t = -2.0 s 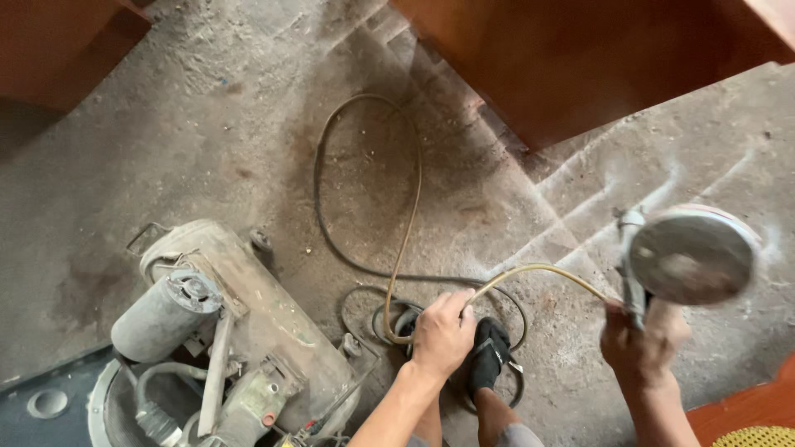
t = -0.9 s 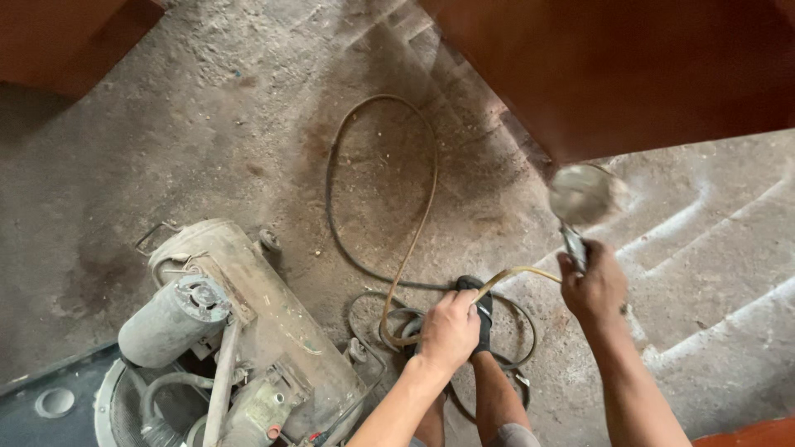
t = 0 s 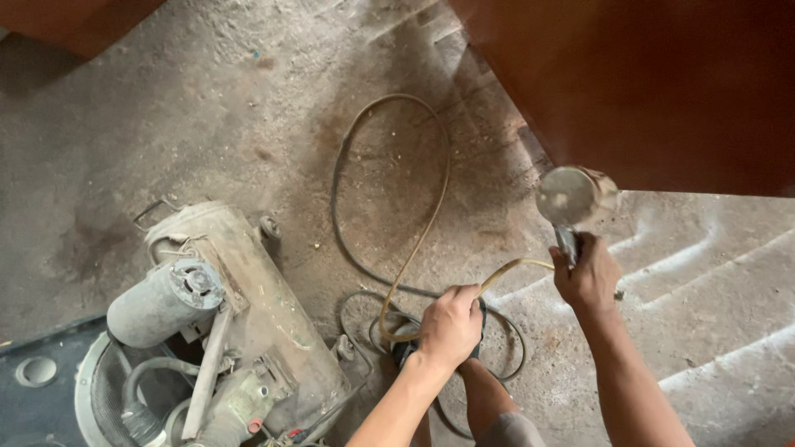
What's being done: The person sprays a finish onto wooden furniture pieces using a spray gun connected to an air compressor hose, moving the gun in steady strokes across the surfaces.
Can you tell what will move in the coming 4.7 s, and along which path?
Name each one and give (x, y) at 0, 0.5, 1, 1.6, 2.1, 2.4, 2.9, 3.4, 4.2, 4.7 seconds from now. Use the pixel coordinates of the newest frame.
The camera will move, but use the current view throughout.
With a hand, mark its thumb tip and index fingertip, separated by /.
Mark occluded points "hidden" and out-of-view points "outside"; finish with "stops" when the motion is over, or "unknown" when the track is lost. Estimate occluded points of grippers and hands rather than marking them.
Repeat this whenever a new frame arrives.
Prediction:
metal spray gun with paint cup: (570, 211) (649, 212) (646, 190) (543, 145) (715, 180) (635, 145) (529, 112) (692, 134) (508, 86) (669, 67)
long yellowish air hose: (484, 286) (468, 277) (468, 257) (472, 242) (469, 231) (464, 230) (456, 229) (435, 194) (442, 161) (421, 136)
left hand: (475, 302)/(478, 286) (459, 289)/(462, 272) (459, 274)/(464, 263) (466, 263)/(466, 248) (460, 246)/(461, 231) (457, 247)/(458, 230) (452, 244)/(448, 231) (425, 209)/(424, 193) (435, 176)/(435, 164) (414, 153)/(413, 138)
right hand: (554, 247)/(580, 239) (605, 257)/(631, 242) (603, 221)/(626, 213) (534, 190)/(556, 165) (619, 214)/(657, 187) (593, 186)/(620, 159) (526, 160)/(549, 143) (631, 196)/(676, 170) (508, 124)/(529, 108) (557, 130)/(591, 86)

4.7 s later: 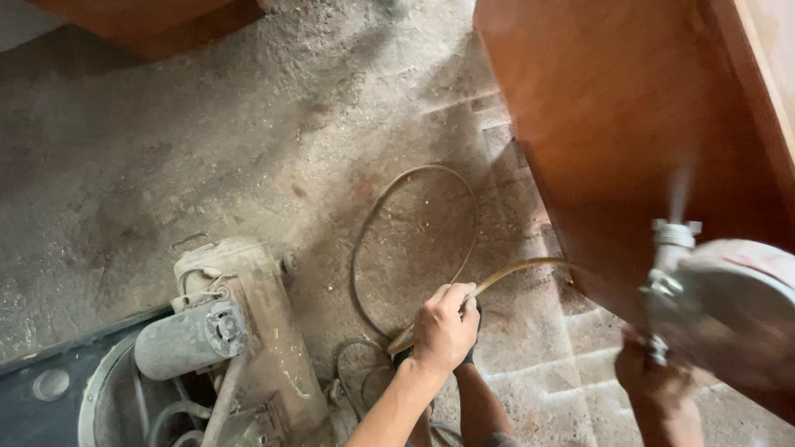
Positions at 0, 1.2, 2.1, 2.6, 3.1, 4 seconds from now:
metal spray gun with paint cup: (702, 304) (596, 202) (511, 145) (535, 117) (574, 101) (439, 71)
long yellowish air hose: (479, 287) (458, 250) (425, 196) (404, 167) (382, 105) (326, 41)
left hand: (470, 300)/(472, 286) (451, 260)/(451, 249) (414, 205)/(417, 199) (394, 177)/(397, 168) (370, 118)/(372, 106) (313, 45)/(318, 42)
right hand: (596, 312)/(633, 289) (563, 236)/(587, 215) (495, 182)/(522, 166) (504, 149)/(533, 120) (493, 115)/(520, 95) (401, 80)/(420, 91)

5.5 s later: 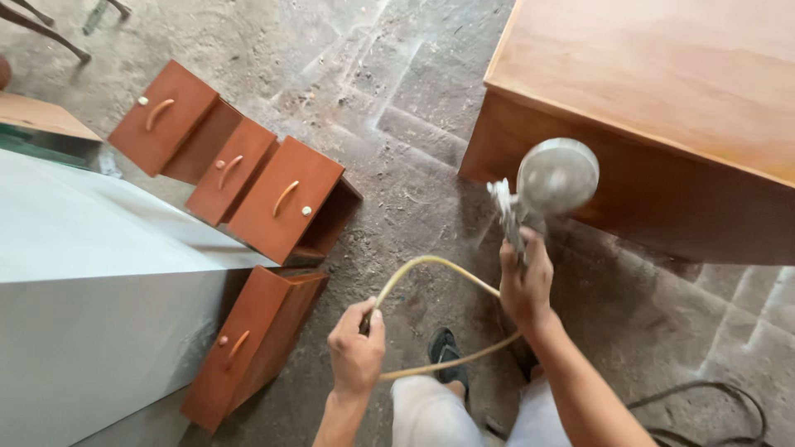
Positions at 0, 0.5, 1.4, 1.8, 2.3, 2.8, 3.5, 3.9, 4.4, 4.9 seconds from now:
metal spray gun with paint cup: (538, 189) (689, 208) (577, 128) (753, 190) outside outside outside outside outside outside
long yellowish air hose: (381, 297) (446, 308) (412, 171) (528, 177) outside outside outside outside outside outside
left hand: (375, 313)/(372, 299) (440, 319)/(438, 303) (403, 176)/(403, 170) (514, 179)/(517, 171) outside outside outside outside outside outside
right hand: (506, 247)/(515, 232) (638, 266)/(640, 269) (539, 183)/(556, 189) (685, 229)/(686, 246) outside outside outside outside outside outside

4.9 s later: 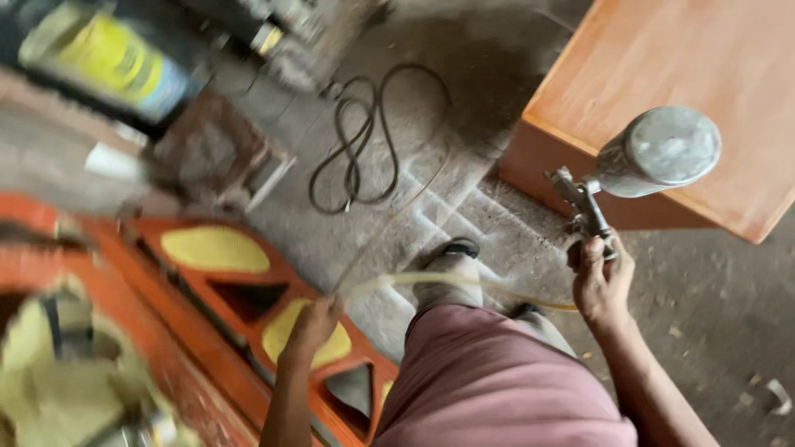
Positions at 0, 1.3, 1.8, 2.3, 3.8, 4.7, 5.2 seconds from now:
metal spray gun with paint cup: (625, 168) (603, 253) (715, 308) outside outside outside hidden
long yellowish air hose: (350, 292) (459, 264) (547, 291) (650, 332) outside outside outside
left hand: (343, 303)/(337, 311) (456, 271)/(455, 259) (541, 297)/(536, 286) (648, 336)/(640, 321) outside outside outside
right hand: (594, 238)/(575, 228) (571, 280)/(591, 272) (669, 337)/(686, 333) (787, 426)/outside outside outside unknown

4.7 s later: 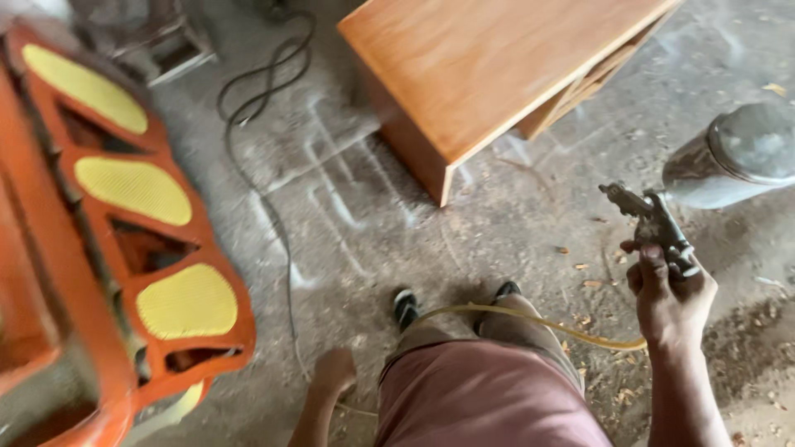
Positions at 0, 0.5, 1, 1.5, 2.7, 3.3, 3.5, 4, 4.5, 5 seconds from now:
metal spray gun with paint cup: (689, 184) outside outside outside outside outside outside outside outside (632, 17)
long yellowish air hose: (342, 405) (636, 294) (631, 203) (573, 226) outside outside (676, 19) outside (701, 10) outside
left hand: (351, 366)/(347, 357) (632, 283)/(625, 286) (624, 200)/(629, 195) (576, 235)/(568, 234) outside outside (705, 11)/(699, 20) outside (706, 6)/(699, 16) (694, 4)/(690, 6)
right hand: (652, 242)/(642, 234) outside outside outside outside outside outside outside outside (652, 10)/(644, 16)

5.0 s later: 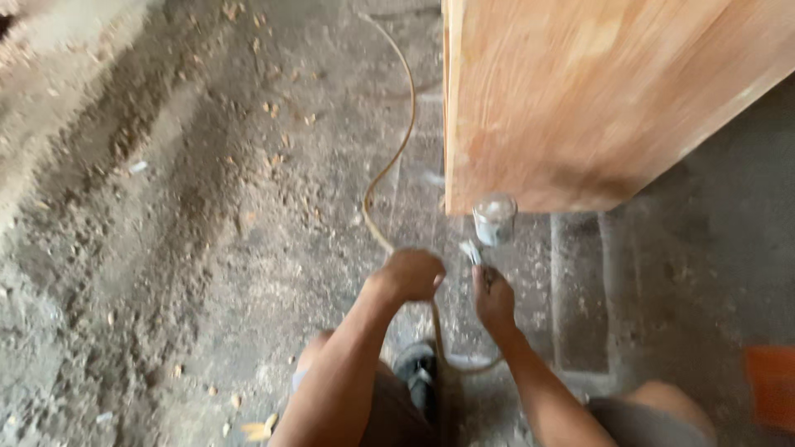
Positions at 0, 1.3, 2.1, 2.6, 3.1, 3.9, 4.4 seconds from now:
metal spray gun with paint cup: (489, 231) (597, 232) (481, 204) (534, 116) (563, 117) (581, 74) outside
long yellowish air hose: (434, 307) (459, 274) (425, 283) (430, 271) (435, 269) (414, 261) (431, 252)
left hand: (430, 288)/(432, 288) (444, 266)/(448, 267) (411, 273)/(409, 267) (414, 263)/(413, 259) (419, 265)/(419, 259) (406, 200)/(384, 231) (425, 202)/(404, 229)
right hand: (478, 272)/(480, 277) (571, 262)/(574, 272) (492, 258)/(510, 253) (531, 216)/(562, 193) (540, 214)/(569, 195) (503, 193)/(517, 155) (732, 159)/(725, 149)

